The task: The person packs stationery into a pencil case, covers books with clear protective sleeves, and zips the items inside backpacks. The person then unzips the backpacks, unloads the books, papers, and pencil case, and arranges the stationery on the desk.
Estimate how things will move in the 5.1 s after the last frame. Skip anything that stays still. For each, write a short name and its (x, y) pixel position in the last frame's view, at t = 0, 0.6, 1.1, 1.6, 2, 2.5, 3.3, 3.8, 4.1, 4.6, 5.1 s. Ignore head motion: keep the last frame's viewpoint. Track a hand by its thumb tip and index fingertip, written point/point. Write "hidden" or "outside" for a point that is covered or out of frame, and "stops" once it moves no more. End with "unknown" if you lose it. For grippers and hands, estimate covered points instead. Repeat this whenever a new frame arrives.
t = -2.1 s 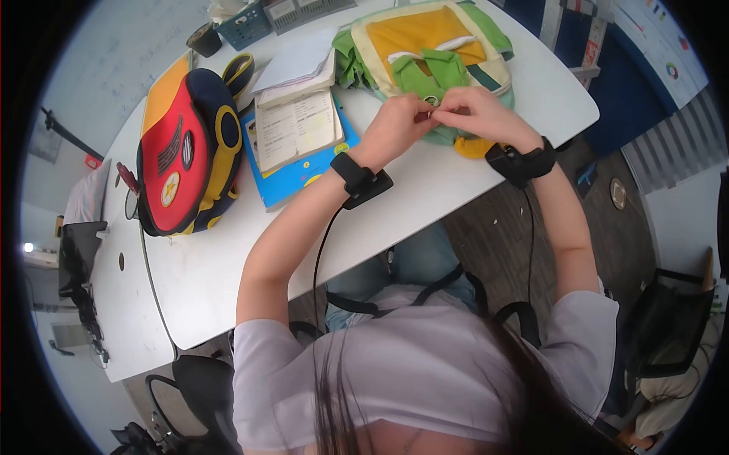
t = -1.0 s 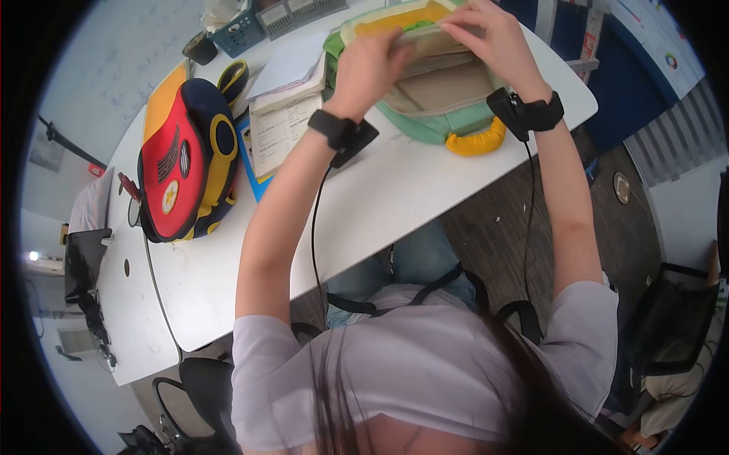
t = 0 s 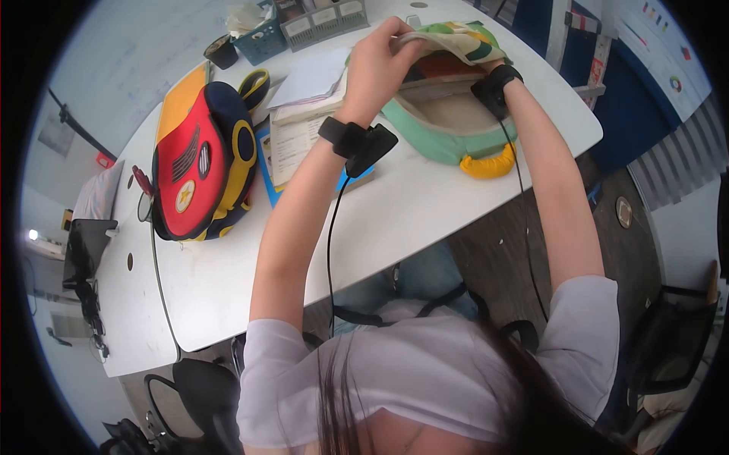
green and yellow backpack: (444, 97) (429, 84) (433, 89) (442, 111) (441, 96) (462, 86) (460, 101) (436, 88) (448, 85) stops
teal translucent pencil case: hidden hidden hidden hidden (481, 52) (514, 69) (548, 87) (527, 38) (443, 35) (370, 120) (367, 116)
orange and blue book: (439, 66) (443, 74) (446, 81) (468, 89) (470, 91) (503, 83) (531, 127) (515, 70) (454, 76) (404, 151) (413, 129)
lavender spiral notebook: hidden hidden hidden hidden hidden hidden (523, 153) (497, 98) (446, 107) (432, 184) hidden
stack of highlighted pages and papers: hidden hidden hidden (463, 117) (474, 132) (501, 114) (527, 164) (499, 109) (445, 122) (436, 195) hidden
clear plastic book sleeve: hidden hidden hidden hidden (471, 91) (503, 83) (531, 127) (515, 70) (454, 76) (405, 151) (414, 129)
left hand: (419, 44)/(409, 40) (411, 93)/(399, 87) (419, 58)/(412, 52) (446, 58)/(437, 56) (439, 24)/(423, 11) (483, 85)/(500, 67) (444, 61)/(436, 37) (477, 129)/(484, 111) (350, 71)/(365, 67) (344, 128)/(345, 128) (371, 129)/(370, 117)

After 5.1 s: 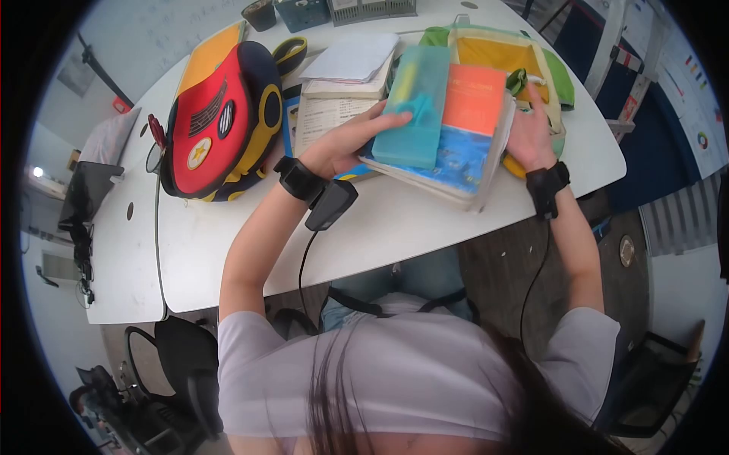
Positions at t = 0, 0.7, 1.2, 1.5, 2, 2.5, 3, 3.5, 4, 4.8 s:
teal translucent pencil case: (413, 106) (414, 130) (391, 129) (326, 97) (312, 108) stops
orange and blue book: (456, 129) (453, 139) (439, 138) (439, 138) (439, 138) (440, 136) (394, 135) (383, 136) (382, 140) (385, 141)
clear plastic book sleeve: (456, 129) (453, 139) (439, 138) (439, 138) (439, 138) (440, 114) (347, 116) (335, 124) stops
left hand: (412, 119)/(409, 106) (440, 142)/(413, 68) (407, 141)/(395, 69) (346, 97)/(332, 43) (447, 184)/(457, 129) (448, 161)/(488, 124) (319, 102)/(316, 106) (304, 99)/(295, 116) (292, 99)/(287, 113) (295, 107)/(299, 111)
right hand: (527, 85)/(489, 83) (475, 121)/(468, 109) (477, 120)/(477, 104) (487, 118)/(478, 107) (489, 121)/(479, 107) (491, 128)/(486, 118) (472, 126)/(483, 98) (413, 190)/(408, 155) (381, 192)/(376, 156) (388, 171)/(389, 134)

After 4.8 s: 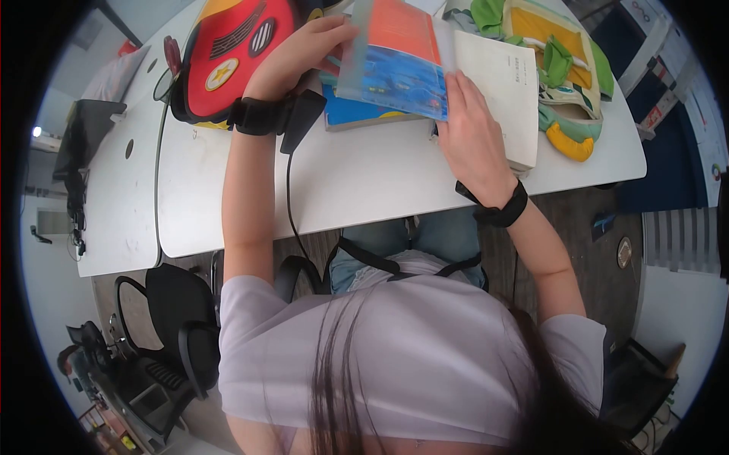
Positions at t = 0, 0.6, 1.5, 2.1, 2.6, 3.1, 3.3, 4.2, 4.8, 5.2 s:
orange and blue book: (450, 82) (477, 83) (495, 99) (500, 84) (503, 64) (490, 54) (489, 53) (484, 75) (464, 38) (415, 9)
clear plastic book sleeve: (393, 59) (373, 54) (387, 59) (396, 48) (396, 38) (386, 29) (386, 29) (403, 27) (533, 72) (526, 58)
left hand: (355, 29)/(354, 36) (348, 33)/(342, 45) (464, 98)/(454, 57) (479, 65)/(466, 49) (456, 40)/(456, 28) (439, 24)/(441, 14) (436, 29)/(439, 23) (446, 39)/(447, 30) (413, 11)/(420, 3) outside
right hand: (445, 113)/(454, 76) (463, 116)/(468, 79) (531, 107)/(539, 82) (546, 99)/(546, 81) (566, 76)/(552, 79) (539, 86)/(528, 103) (541, 87)/(532, 107) (564, 47)/(546, 55) (533, 85)/(517, 106) (573, 90)/(558, 95)

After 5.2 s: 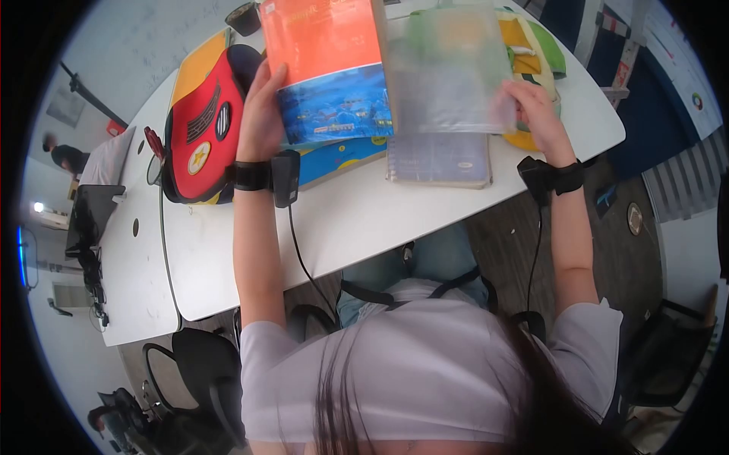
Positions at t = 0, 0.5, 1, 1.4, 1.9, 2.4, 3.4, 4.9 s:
orange and blue book: (330, 66) (325, 41) (316, 47) (307, 51) (406, 41) (497, 26) (500, 38) (500, 38)
lavender spiral notebook: (439, 139) (439, 139) (439, 139) (439, 139) (439, 139) (436, 130) (402, 64) (467, 83)
clear plastic book sleeve: (450, 71) (422, 71) (376, 113) (493, 1) (513, 36) hidden hidden hidden
clear plastic book sleeve: (439, 148) (439, 148) (439, 148) (439, 148) (439, 148) (437, 128) (411, 67) (320, 66)
left hand: (282, 65)/(290, 52) (273, 53)/(293, 38) (261, 60)/(290, 43) (269, 59)/(293, 47) (353, 39)/(360, 29) (405, 109)/(379, 92) (347, 56)/(355, 55) (269, 51)/(283, 46)
right hand: (508, 83)/(496, 94) (483, 62)/(456, 30) (386, 150)/(367, 102) (507, 4)/outside (505, 30)/(506, 17) (532, 17)/(530, 4) (456, 61)/(434, 57) (505, 70)/(482, 53)

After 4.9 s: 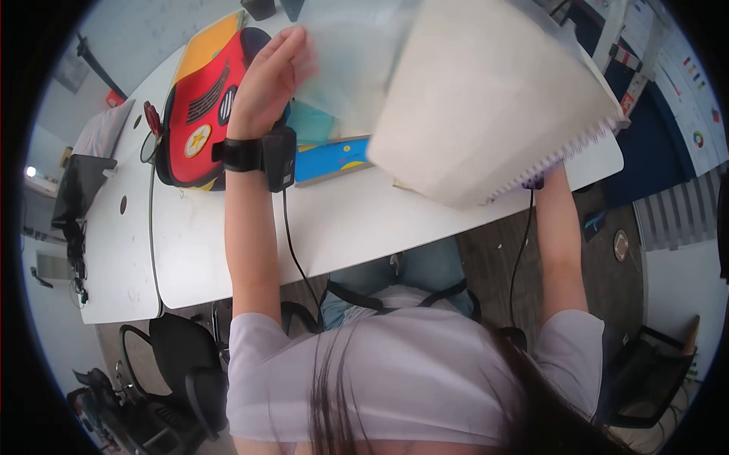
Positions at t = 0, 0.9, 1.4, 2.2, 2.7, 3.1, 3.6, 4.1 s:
lavender spiral notebook: (490, 102) (458, 85) (448, 79) (344, 44) (369, 46) (389, 35) (445, 52) (514, 53)
stack of highlighted pages and papers: (404, 184) (404, 184) (404, 184) (404, 184) (404, 184) (404, 184) (404, 184) (449, 142)
clear plastic book sleeve: (351, 63) (367, 56) (513, 78) (452, 86) (455, 80) (481, 24) (467, 32) (448, 43)
left hand: (292, 37)/(307, 35) (424, 93)/(412, 35) (396, 57)/(402, 53) (286, 30)/(303, 27) (315, 39)/(330, 38) (328, 28)/(348, 26) (393, 42)/(402, 35) (434, 164)/(443, 124)
right hand: (523, 93)/(503, 72) (497, 85)/(483, 76) (516, 72)/(488, 61) (494, 84)/(489, 47) (469, 105)/(466, 86) (491, 31)/(473, 30) (496, 63)/(476, 59) (543, 68)/(536, 61)

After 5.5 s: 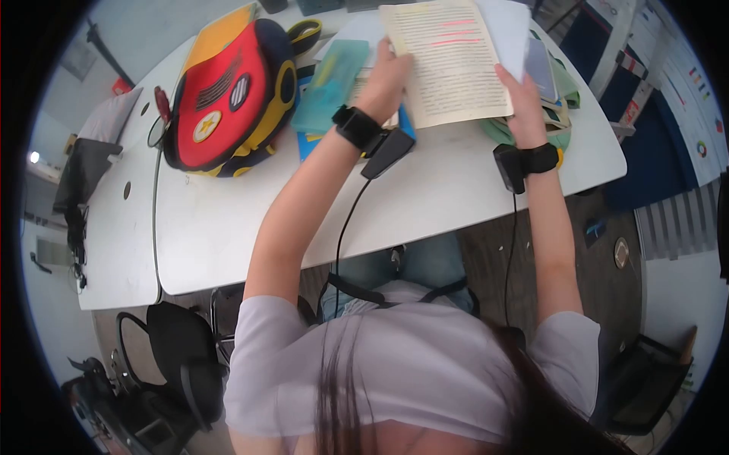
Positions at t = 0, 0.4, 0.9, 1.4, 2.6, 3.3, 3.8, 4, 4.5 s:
teal translucent pencil case: (330, 86) (330, 86) (337, 82) (365, 103) (374, 111) (350, 110) (345, 107) (351, 104) (343, 110)
stack of highlighted pages and papers: (453, 63) (458, 92) (463, 91) (461, 82) stops
bunch of scissors, cutter and pens: hidden hidden hidden hidden (377, 121) (377, 121) (342, 121) (346, 125) (345, 134)
left hand: (408, 51)/(401, 36) (435, 118)/(437, 113) (343, 108)/(319, 64) (326, 143)/(342, 84) (362, 120)/(373, 94) (305, 91)/(305, 95) stops
right hand: (497, 66)/(493, 60) (495, 83)/(510, 57) (407, 81)/(408, 56) (401, 103)/(394, 52) (401, 132)/(380, 82) (379, 131)/(371, 100) (366, 136)/(361, 106) (363, 139)/(355, 106) (365, 142)/(362, 118)

